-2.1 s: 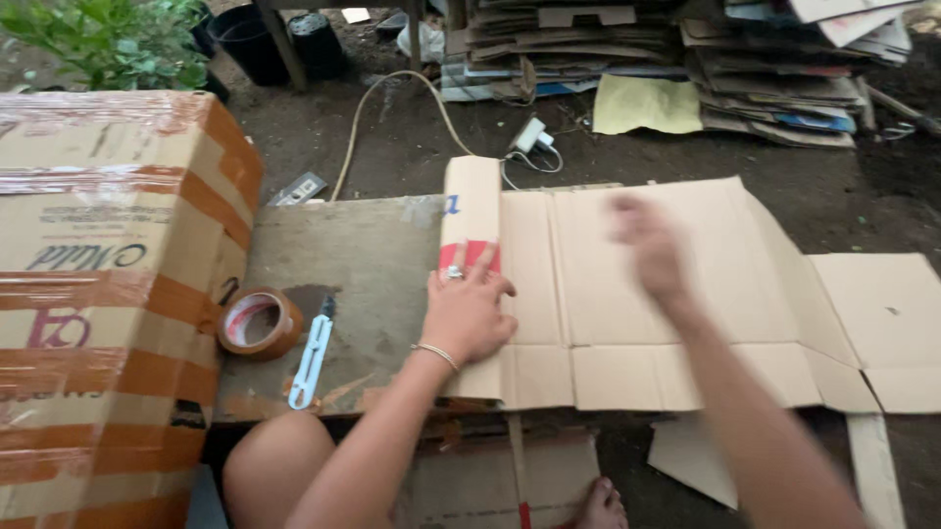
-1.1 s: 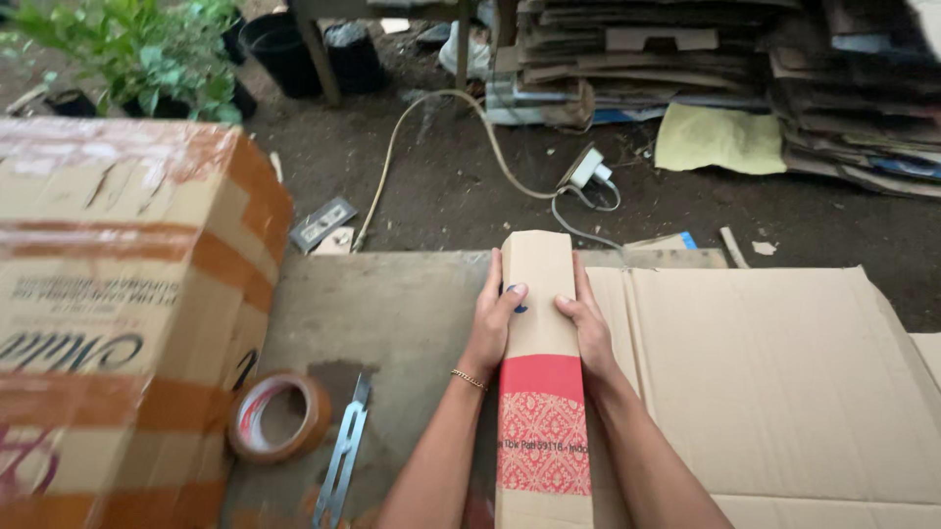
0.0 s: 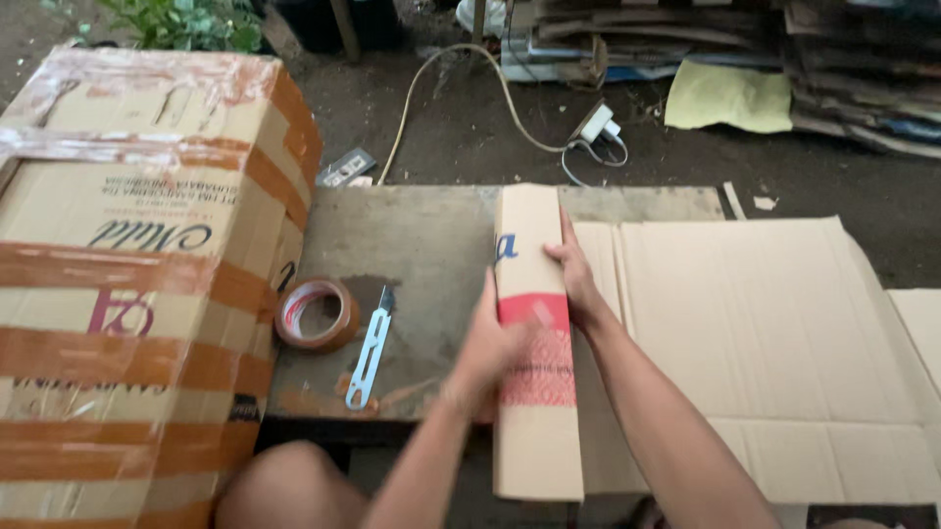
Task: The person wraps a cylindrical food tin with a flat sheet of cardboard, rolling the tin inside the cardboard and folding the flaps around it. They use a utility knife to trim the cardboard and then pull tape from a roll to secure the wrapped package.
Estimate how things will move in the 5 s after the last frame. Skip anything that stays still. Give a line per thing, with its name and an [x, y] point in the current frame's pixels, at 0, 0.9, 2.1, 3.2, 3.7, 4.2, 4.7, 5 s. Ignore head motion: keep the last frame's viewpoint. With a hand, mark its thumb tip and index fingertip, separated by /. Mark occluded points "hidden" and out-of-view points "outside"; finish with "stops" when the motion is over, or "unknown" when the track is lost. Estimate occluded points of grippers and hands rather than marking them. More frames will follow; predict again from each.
printed cardboard sheet rolled around a tin: [534, 331] [530, 315] [533, 301] [524, 315] [525, 320] [526, 317] [528, 313] [530, 310]
light blue utility knife: [370, 350] [370, 350] [370, 350] [598, 215] [570, 241] [556, 226] [569, 288] [592, 389]
left hand: [531, 309]/[500, 260] [529, 413]/[492, 334] [593, 352]/[574, 292] [554, 355]/[546, 293] [545, 355]/[543, 299] [545, 354]/[546, 295] [554, 346]/[551, 289] [560, 337]/[553, 285]
right hand: [550, 249]/[551, 202] [559, 387]/[564, 327] [374, 326]/[410, 331] [604, 223]/[609, 206] [573, 247]/[560, 237] [566, 235]/[564, 230] [575, 290]/[564, 280] [595, 391]/[580, 371]

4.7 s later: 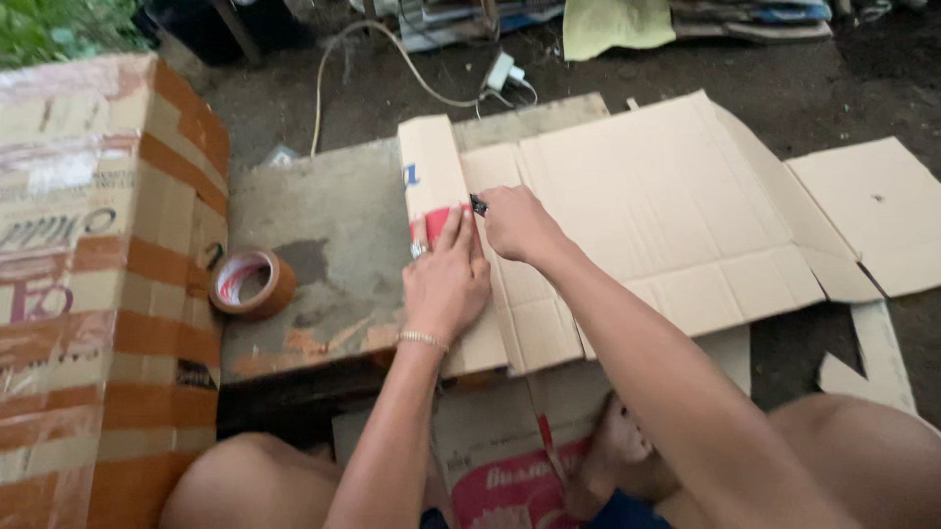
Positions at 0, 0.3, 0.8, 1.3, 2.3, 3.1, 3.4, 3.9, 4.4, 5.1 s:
printed cardboard sheet rolled around a tin: [448, 238] [450, 235] [451, 238] [454, 237] [466, 238] [482, 243] [485, 244] [496, 241] [506, 239] [511, 240]
light blue utility knife: [481, 207] [511, 284] [542, 431] [465, 260] [314, 280] stops
left hand: [477, 261]/[465, 212] [481, 251]/[466, 208] [483, 254]/[469, 210] [486, 261]/[471, 225] [499, 258]/[422, 219] [456, 241]/[438, 213] [445, 237]/[449, 227] [447, 246]/[466, 218] [487, 236]/[468, 215] [525, 249]/[463, 206]
right hand: [491, 211]/[482, 206] [518, 289]/[505, 277] [567, 451]/[549, 421] [489, 289]/[492, 269] [472, 196]/[505, 217] [493, 194]/[520, 222] [503, 193]/[521, 225] [527, 198]/[505, 224] [564, 200]/[581, 201] [526, 218]/[525, 181]

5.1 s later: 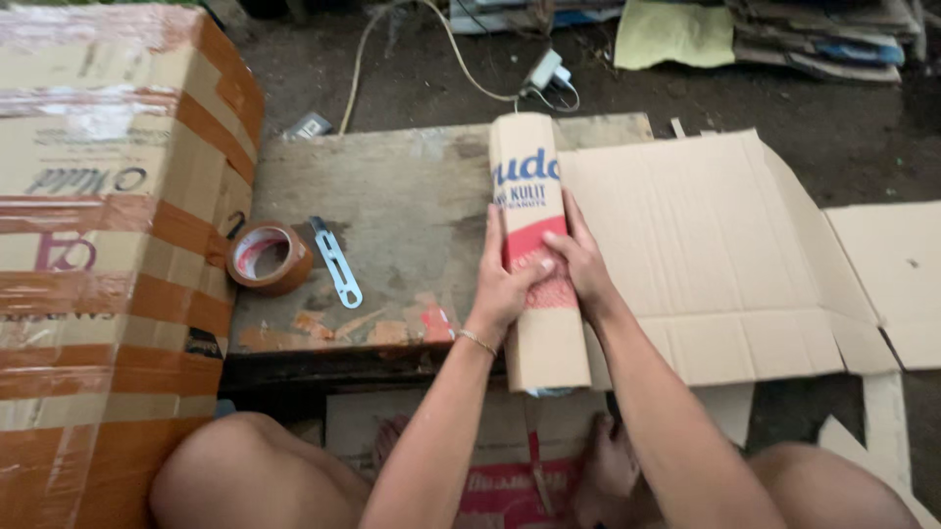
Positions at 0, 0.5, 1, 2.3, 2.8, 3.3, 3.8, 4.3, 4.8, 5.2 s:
printed cardboard sheet rolled around a tin: [537, 250] [502, 224] [478, 218] [477, 217] [457, 220] [460, 223] [465, 220] [472, 219] [476, 214] [478, 210]
light blue utility knife: [335, 263] [335, 263] [335, 263] [412, 48] [512, 150] [493, 150] [493, 152] [500, 153] [515, 220] [529, 308]
left hand: [550, 263]/[493, 207] [511, 235]/[466, 182] [492, 226]/[443, 173] [484, 229]/[439, 170] [467, 232]/[419, 177] [469, 233]/[421, 178] [475, 233]/[429, 176] [482, 231]/[431, 175] [486, 225]/[440, 166] [487, 221]/[439, 159]
right hand: [556, 231]/[560, 191] [515, 206]/[517, 160] [491, 204]/[494, 159] [421, 111]/[432, 82] [517, 179]/[522, 147] [501, 174]/[498, 138] [499, 161]/[492, 135] [510, 163]/[496, 148] [522, 224]/[508, 207] [542, 322]/[531, 292]

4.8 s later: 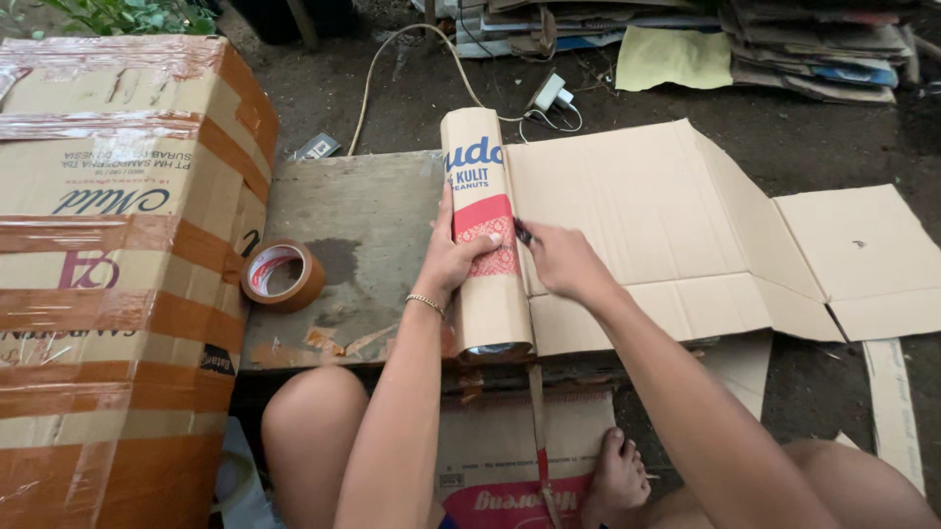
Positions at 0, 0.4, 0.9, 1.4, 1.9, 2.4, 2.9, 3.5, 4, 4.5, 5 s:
printed cardboard sheet rolled around a tin: [485, 231] [486, 227] [490, 227] [493, 229] [506, 231] [508, 233] [498, 240] [510, 239] [521, 242] [524, 239] [506, 236]
light blue utility knife: [525, 237] [540, 324] [547, 453] [336, 213] [341, 239] stops
left hand: [495, 242]/[449, 185] [496, 238]/[448, 178] [501, 236]/[450, 177] [505, 245]/[459, 204] [513, 241]/[461, 207] [515, 238]/[463, 202] [457, 230]/[458, 224] [484, 251]/[493, 227] [527, 258]/[505, 217] [533, 254]/[486, 217] [449, 232]/[465, 199]
right hand: [531, 240]/[517, 224] [554, 337]/[541, 308] [572, 470]/[562, 440] [374, 243]/[368, 200] [415, 209]/[422, 204] [516, 183]/[538, 210] [518, 192]/[530, 221] [552, 206]/[532, 227] [575, 217]/[595, 220] [549, 236]/[554, 198] [525, 247]/[534, 194]

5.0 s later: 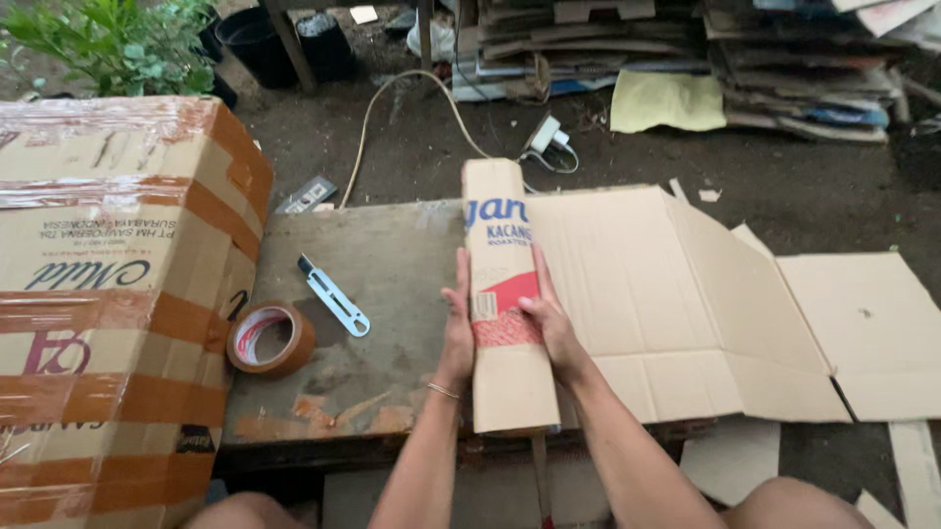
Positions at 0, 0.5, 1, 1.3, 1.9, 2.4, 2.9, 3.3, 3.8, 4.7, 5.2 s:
printed cardboard sheet rolled around a tin: [504, 291] [483, 303] [490, 297] [490, 298] [476, 297] [456, 305] [456, 307] [469, 302] [483, 292] [491, 284] [492, 290]
light blue utility knife: [334, 297] [334, 297] [334, 297] [334, 287] [508, 143] [508, 226] [494, 218] [500, 217] [535, 328] [694, 293] [662, 302]
left hand: [445, 290]/[461, 252] [489, 278]/[481, 234] [505, 264]/[494, 226] [509, 266]/[462, 221] [487, 272]/[478, 250] [465, 271]/[447, 254] [468, 273]/[439, 247] [483, 272]/[450, 247] [497, 265]/[451, 237] [503, 254]/[466, 221] [502, 259]/[463, 227]
right hand: [525, 305]/[532, 246] [500, 318]/[509, 258] [353, 286]/[349, 273] [353, 310]/[351, 296] [501, 176]/[508, 142] [512, 244]/[508, 217] [496, 230]/[490, 226] [500, 227]/[494, 219] [546, 337]/[524, 312] [692, 345]/[698, 305] [594, 284]/[605, 264]

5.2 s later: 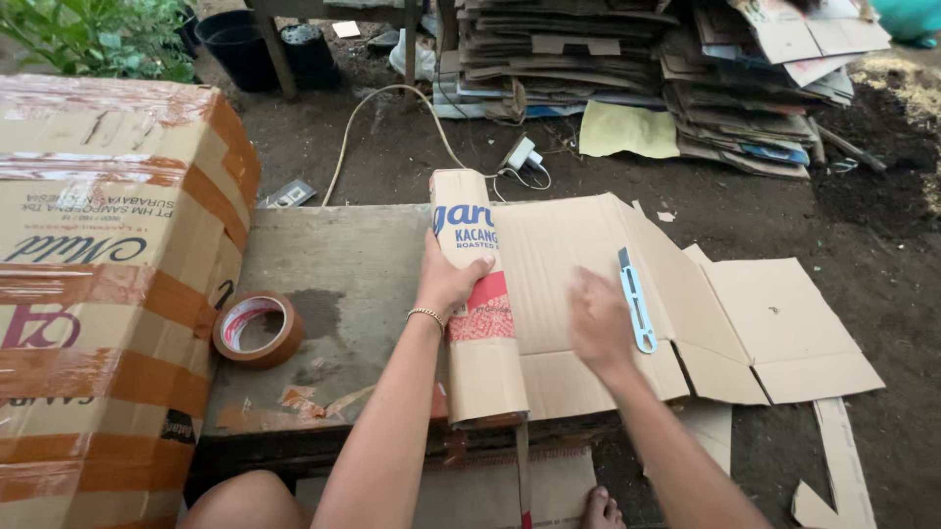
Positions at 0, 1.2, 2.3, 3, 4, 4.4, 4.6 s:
printed cardboard sheet rolled around a tin: [476, 291] [504, 289] [513, 290] [489, 294] [493, 301] [502, 292] [509, 289]
light blue utility knife: [637, 301] [637, 301] [637, 301] [627, 289] [549, 212] [575, 275] [595, 335]
left hand: [488, 262]/[450, 231] [488, 299]/[469, 259] [521, 278]/[470, 235] [502, 247]/[472, 209] [505, 253]/[472, 213] [514, 246]/[481, 205] [521, 242]/[487, 202]
right hand: [573, 287]/[582, 270] [510, 257]/[499, 274] [525, 285]/[540, 253] [597, 313]/[620, 300] [530, 230]/[523, 223] [562, 285]/[543, 278] [586, 347]/[566, 330]

